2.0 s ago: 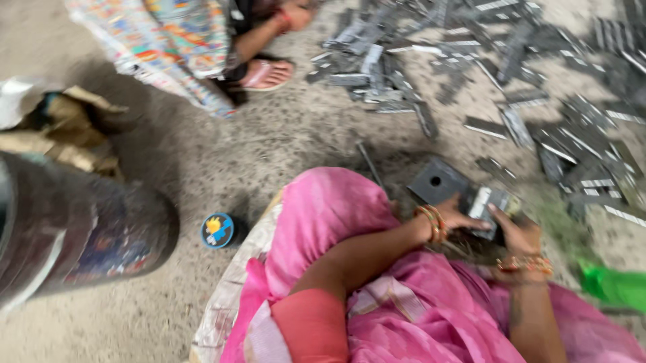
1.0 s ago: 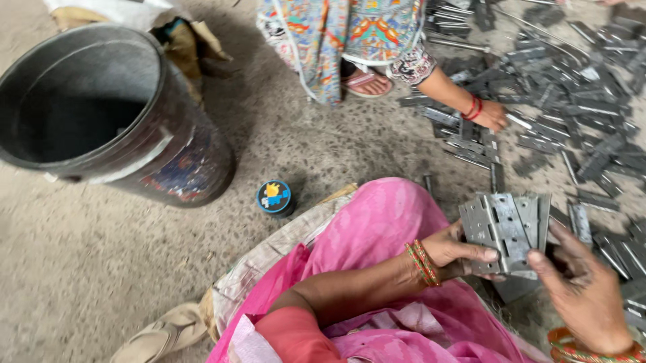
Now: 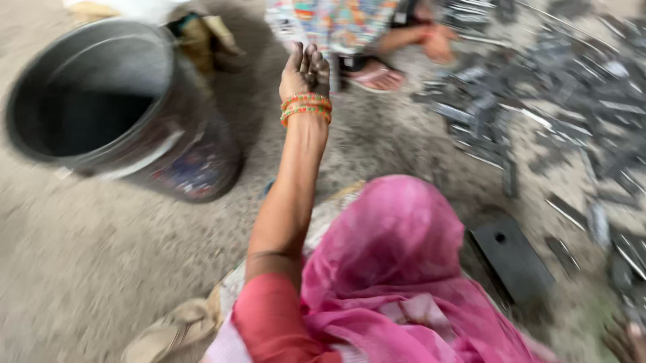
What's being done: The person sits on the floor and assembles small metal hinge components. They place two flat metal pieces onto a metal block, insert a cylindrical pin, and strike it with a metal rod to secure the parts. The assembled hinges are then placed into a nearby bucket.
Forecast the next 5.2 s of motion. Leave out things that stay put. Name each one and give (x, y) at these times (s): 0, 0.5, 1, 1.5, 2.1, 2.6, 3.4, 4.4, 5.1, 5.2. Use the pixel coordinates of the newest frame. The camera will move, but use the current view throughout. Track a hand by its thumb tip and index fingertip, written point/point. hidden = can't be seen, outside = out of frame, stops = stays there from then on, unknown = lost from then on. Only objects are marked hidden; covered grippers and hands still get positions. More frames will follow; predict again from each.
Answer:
dark metal hinge leaf: hidden hidden hidden (581, 266) (573, 254) (572, 240) (521, 282) (545, 283) (501, 275) (495, 272)
perforated metal hinge leaf: hidden hidden hidden hidden hidden hidden (569, 304) (562, 298) (526, 296) (515, 292)
left hand: (285, 43)/(298, 49) (535, 232)/(534, 231) (567, 280)/(575, 272) (584, 282)/(562, 269) (577, 259)/(544, 252) (553, 250)/(544, 244) (515, 284)/(511, 284) (514, 279)/(522, 279) (487, 277)/(486, 273) (478, 275)/(478, 269)
right hand: (619, 313)/(634, 306) (634, 352)/(640, 356) (603, 333)/(621, 337) (601, 335)/(619, 338) (575, 312)/(592, 314) (555, 303)/(568, 300) (542, 288)/(548, 288) (535, 285)/(545, 280) (510, 286)/(539, 283) (499, 284)/(528, 281)

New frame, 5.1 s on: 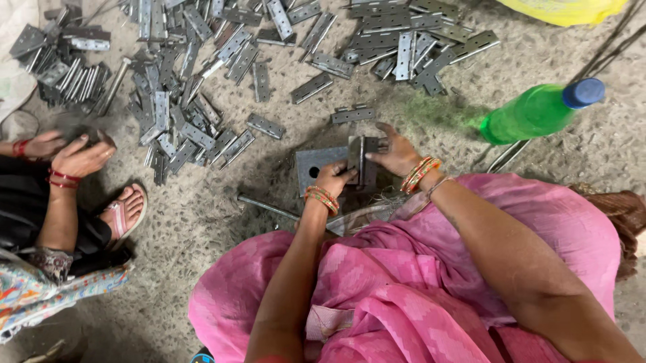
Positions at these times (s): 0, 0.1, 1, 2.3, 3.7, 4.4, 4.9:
dark metal hinge leaf: (355, 158) (352, 161) hidden (338, 167) hidden hidden hidden
grey metal hinge leaf: hidden hidden hidden (285, 120) (357, 145) (354, 144) (349, 159)
dark perforated hinge leaf: hidden hidden hidden hidden (390, 160) (379, 162) (366, 160)
left hand: (357, 167)/(356, 163) (354, 172)/(350, 167) (412, 70)/(385, 50) (301, 137)/(290, 131) (374, 179)/(374, 169) (368, 173)/(370, 169) (352, 164)/(351, 162)
right hand: (366, 157)/(374, 124) (365, 162)/(372, 128) (401, 130)/(415, 103) (396, 135)/(389, 116) (392, 160)/(390, 153) (384, 162)/(379, 154) (371, 145)/(373, 122)

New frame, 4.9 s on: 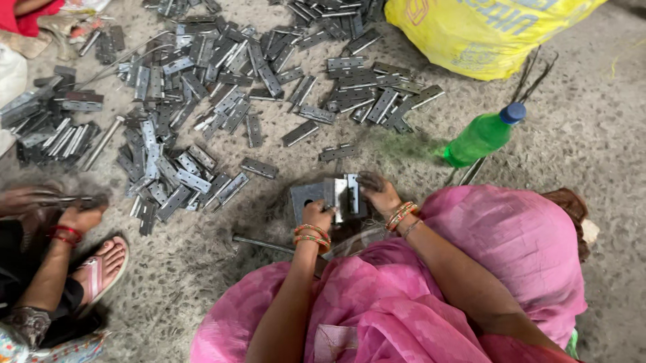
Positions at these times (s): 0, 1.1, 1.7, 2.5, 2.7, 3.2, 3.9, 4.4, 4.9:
dark perforated hinge leaf: (352, 195) (336, 187) stops
notched silver hinge leaf: (336, 152) (336, 152) (328, 147) (292, 184) (300, 182) (303, 177) (323, 173) (347, 182) (347, 189)
dark steel hinge leaf: hidden hidden hidden hidden hidden (400, 111) (355, 169) (364, 184) (365, 192)
left hand: (337, 203)/(335, 202) (330, 185)/(323, 176) (332, 184)/(317, 175) (297, 185)/(298, 187) (308, 185)/(310, 189) (315, 185)/(316, 189) (335, 175)/(335, 175) (357, 184)/(356, 180) (354, 193)/(350, 189)
right hand: (353, 183)/(352, 164) (346, 155)/(346, 137) (333, 153)/(339, 145) (357, 140)/(379, 107) (376, 134)/(409, 86) (381, 135)/(409, 92) (362, 199)/(350, 136) (368, 216)/(357, 156) (367, 224)/(356, 164)

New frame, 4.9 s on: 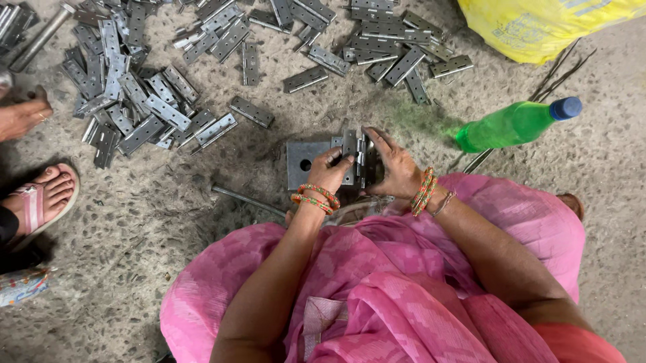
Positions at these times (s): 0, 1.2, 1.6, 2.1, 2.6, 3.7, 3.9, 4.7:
notched silver hinge leaf: (350, 153) (352, 156) (347, 152) (347, 146) (364, 149) (397, 137) (392, 142) (388, 141)
dark steel hinge leaf: (368, 160) (367, 164) (364, 164) (365, 150) (374, 158) (384, 144) (381, 148) (377, 145)
left hand: (351, 158)/(347, 152) (351, 162)/(348, 157) (349, 163)/(345, 157) (356, 170)/(347, 151) (352, 169)/(357, 148) (366, 164)/(366, 156) (364, 159)/(366, 158) (365, 166)/(365, 164)
right hand: (363, 195)/(366, 127) (358, 194)/(364, 130) (355, 197)/(364, 134) (359, 159)/(380, 119) (388, 140)/(375, 139) (390, 136)/(389, 121) (383, 140)/(384, 128) (375, 146)/(372, 144)

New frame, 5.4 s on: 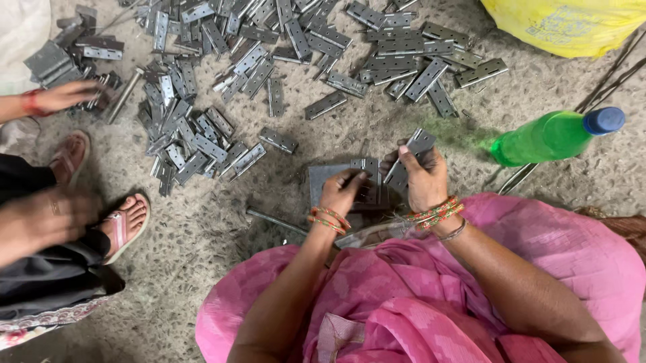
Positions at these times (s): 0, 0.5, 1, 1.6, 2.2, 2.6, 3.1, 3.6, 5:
notched silver hinge leaf: (412, 156) (438, 133) (438, 133) (406, 130) (414, 142) (438, 150) (454, 143) (418, 159) (181, 321)
dark steel hinge leaf: (403, 157) (424, 139) (424, 140) (397, 136) (402, 144) (420, 154) (438, 147) (404, 168) hidden
shiny metal hinge leaf: hidden hidden (309, 66) (297, 127) (382, 156) (402, 155) (419, 142) (392, 173) hidden
thin metal hinge pin: (351, 179) hidden hidden hidden hidden (381, 196) (348, 198) (335, 195) hidden
left hand: (362, 177)/(366, 178) (328, 82)/(317, 72) (326, 85)/(306, 76) (304, 136)/(293, 137) (388, 177)/(374, 160) (385, 198)/(382, 193) (358, 196)/(355, 192) (370, 199)/(375, 187) (186, 324)/(194, 339)
right hand: (403, 152)/(403, 149) (426, 133)/(426, 126) (425, 132)/(425, 130) (392, 136)/(396, 131) (395, 151)/(403, 140) (414, 154)/(430, 142) (428, 144)/(441, 134) (401, 174)/(402, 154) (415, 116)/(405, 120)

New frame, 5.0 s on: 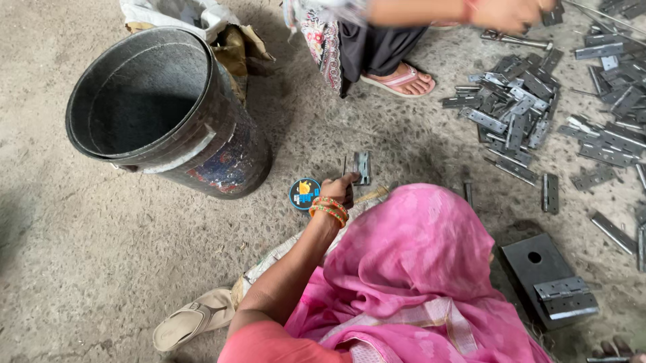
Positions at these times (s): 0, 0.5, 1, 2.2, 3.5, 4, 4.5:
notched silver hinge leaf: (360, 168) (297, 73) (292, 76) hidden hidden hidden hidden
shiny metal hinge leaf: hidden hidden hidden outside outside outside (615, 362)
thin metal hinge pin: hidden hidden hidden outside (561, 359) (561, 351) (575, 337)
left hand: (357, 173)/(348, 184) (292, 59)/(296, 75) (290, 66)/(308, 78) (559, 355)/outside (544, 353)/(547, 362) (550, 349)/(554, 351) (547, 327)/(565, 327)

